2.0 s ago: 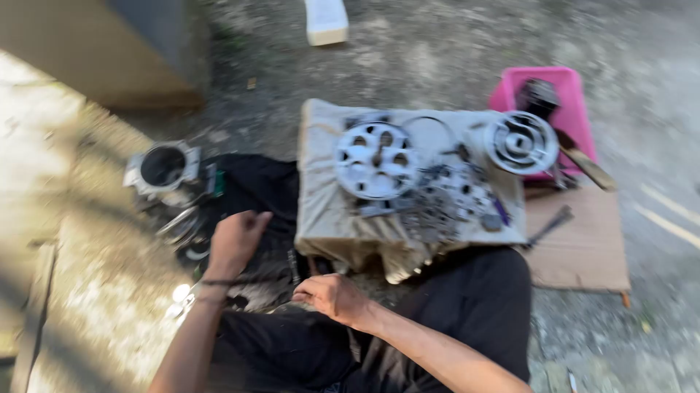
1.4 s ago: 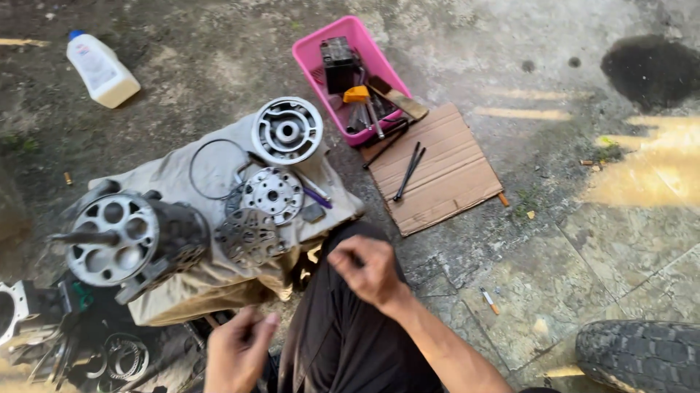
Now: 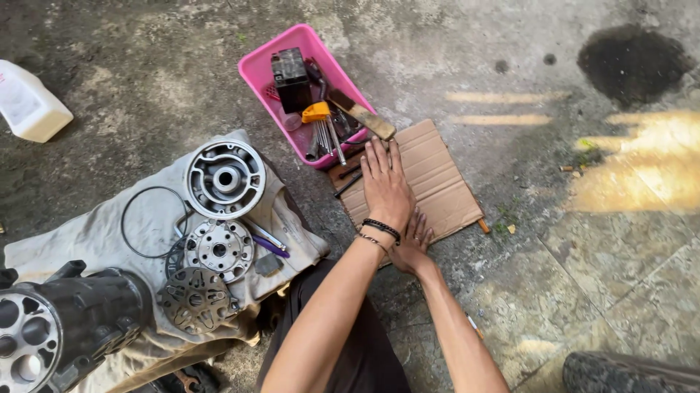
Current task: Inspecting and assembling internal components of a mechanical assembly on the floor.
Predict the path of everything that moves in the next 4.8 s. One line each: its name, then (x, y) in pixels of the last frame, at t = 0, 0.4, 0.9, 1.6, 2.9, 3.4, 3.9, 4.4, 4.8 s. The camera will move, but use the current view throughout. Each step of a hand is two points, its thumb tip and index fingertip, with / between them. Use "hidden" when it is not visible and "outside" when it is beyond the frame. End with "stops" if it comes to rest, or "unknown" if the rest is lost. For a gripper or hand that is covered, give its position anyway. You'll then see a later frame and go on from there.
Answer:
cluster of silver pistons: hidden hidden hidden hidden outside outside outside (123, 347) (103, 367)
left hand: (404, 182)/(389, 141) (389, 187)/(366, 157) (410, 261)/(415, 233) outside outside outside outside/(34, 380) (48, 383)/(63, 364) (91, 371)/(100, 350)
right hand: (388, 246)/(404, 214) (406, 252)/(410, 215) (392, 235)/(399, 210) (271, 310)/(266, 300) (171, 370)/(161, 357) outside/(86, 382) (99, 363)/(82, 390) (147, 320)/(137, 339) (131, 350)/(129, 360)

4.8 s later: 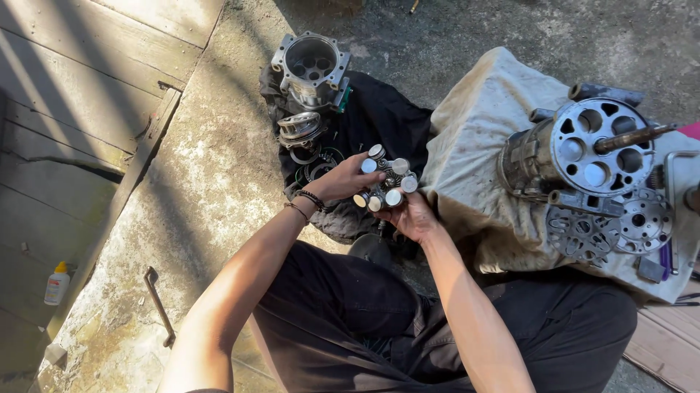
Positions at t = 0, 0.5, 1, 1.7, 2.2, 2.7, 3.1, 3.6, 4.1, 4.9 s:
cluster of silver pistons: (385, 180) (360, 177) (344, 169) (340, 167) (354, 168) (375, 179) stops
thin steel reed valve disc with petal cutouts: (581, 231) (581, 231) (581, 231) (581, 231) (581, 231) (600, 237) (591, 235) (639, 283) (667, 293) outside
left hand: (382, 176)/(381, 164) (357, 173)/(354, 162) (346, 168)/(339, 160) (324, 179)/(334, 157) (358, 156)/(343, 129) (501, 206)/(503, 178) (549, 253)/(541, 226) (581, 279)/(586, 271) (563, 281)/(569, 276) (619, 254)/(600, 200)
right hand: (400, 188)/(387, 190) (389, 211)/(383, 205) (449, 250)/(439, 245) (536, 292)/(524, 279) (631, 254)/(661, 247) (618, 249)/(649, 241) (598, 252)/(632, 233) (637, 290)/(657, 265) (652, 306)/(663, 294) (677, 306)/outside

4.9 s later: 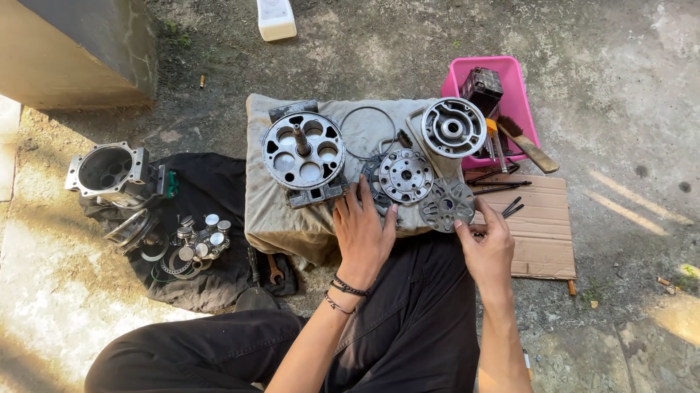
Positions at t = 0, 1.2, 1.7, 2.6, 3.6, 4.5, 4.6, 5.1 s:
black perforated gasket disc: (375, 178) (380, 182) (373, 197) (388, 223) (399, 217) (394, 213) (398, 215) (385, 210)
left hand: (396, 208)/(363, 176) (382, 206)/(372, 191) (361, 220)/(350, 206) (357, 230)/(364, 242) (365, 225)/(376, 234) (362, 225)/(372, 232) (366, 224)/(377, 233) (354, 221)/(365, 226)
right hand: (458, 225)/(480, 200) (414, 206)/(422, 178) (412, 204)/(418, 187) (412, 236)/(408, 236) (423, 241)/(433, 210) (425, 246)/(444, 222) (418, 246)/(437, 221) (435, 241)/(448, 223)

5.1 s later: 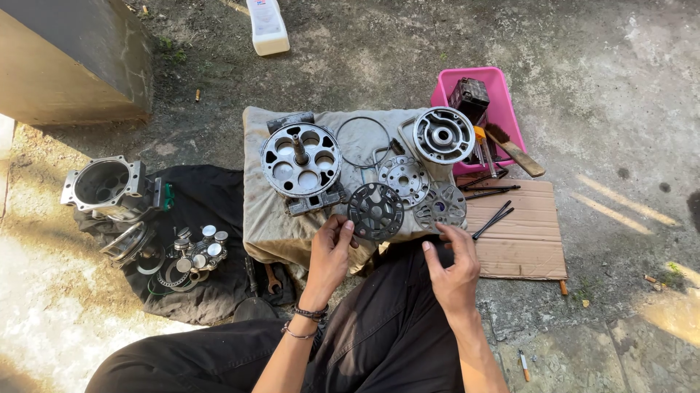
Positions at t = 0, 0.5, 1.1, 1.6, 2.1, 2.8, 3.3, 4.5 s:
thin steel reed valve disc with petal cutouts: (440, 206) (440, 206) (440, 206) (440, 206) (440, 206) (440, 206) (425, 210) (338, 255)
black perforated gasket disc: (375, 212) (364, 205) stops
silver valve plate with small holes: (404, 180) (404, 180) (404, 182) (401, 184) (406, 186) (480, 183) (498, 210) (431, 198)
left hand: (346, 223)/(357, 228) (338, 219)/(347, 221) (343, 219)/(340, 216) (341, 219)/(339, 215) (341, 219)/(338, 214) (351, 222)/(338, 218) (438, 246)/(410, 197) (366, 282)/(314, 232)
right hand: (425, 241)/(437, 223) (443, 240)/(457, 227) (409, 195)/(435, 182) (405, 197)/(428, 179) (413, 189)/(432, 177) (497, 190)/(520, 187) (518, 223)/(535, 219) (449, 207)/(461, 195)

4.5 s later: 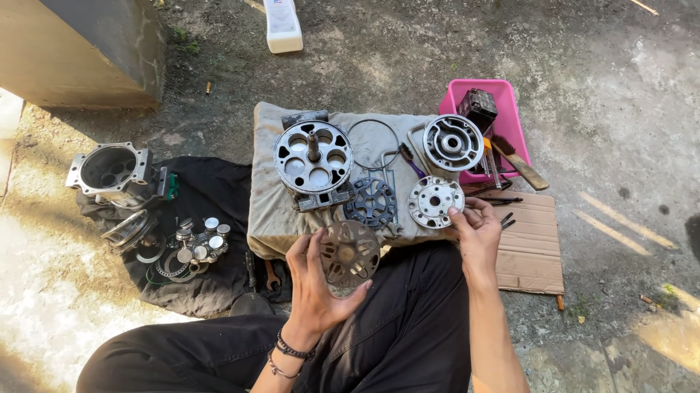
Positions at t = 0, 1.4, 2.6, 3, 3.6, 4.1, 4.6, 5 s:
thin steel reed valve disc with petal cutouts: (348, 253) (286, 215) (247, 107) (261, 113) (270, 122) (275, 135) (277, 138) (282, 143)
silver valve plate with small holes: (435, 202) hidden (414, 199) stops
left hand: (369, 282)/(320, 230) (310, 225)/(288, 182) (251, 123)/(254, 111) (256, 129)/(263, 116) (265, 140)/(273, 129) (273, 152)/(278, 144) stops
right hand: (453, 212)/(465, 200) (372, 209)/(377, 191) (339, 102)/(343, 91) (341, 107)/(343, 93) (344, 112)/(343, 99) (342, 120)/(341, 107) (341, 126)/(341, 108) (349, 133)/(344, 119)

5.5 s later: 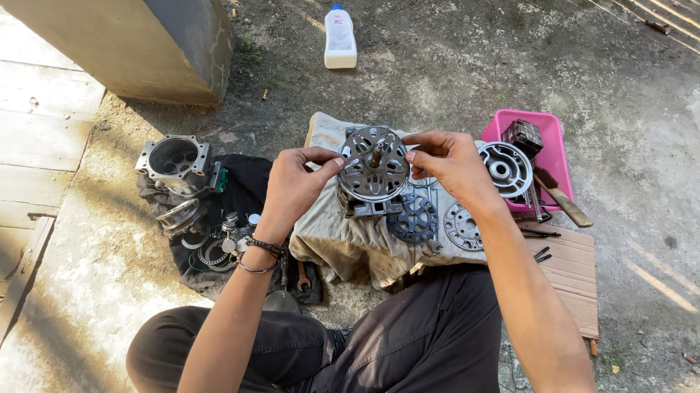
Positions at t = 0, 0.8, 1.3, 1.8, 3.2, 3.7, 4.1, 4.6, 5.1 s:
left hand: (336, 166)/(340, 160) (332, 175)/(337, 164) (334, 173)/(336, 163) (346, 191)/(339, 162) (357, 192)/(339, 152) (356, 194)/(341, 154) (353, 191)/(336, 152) (356, 190)/(338, 151) (353, 188)/(332, 148)
right hand: (409, 158)/(407, 141) (410, 162)/(405, 147) (408, 163)/(407, 151) (410, 165)/(406, 154) (391, 185)/(395, 142) (388, 186)/(391, 141) (401, 170)/(401, 139) (401, 160)/(405, 157) (404, 161)/(403, 154)

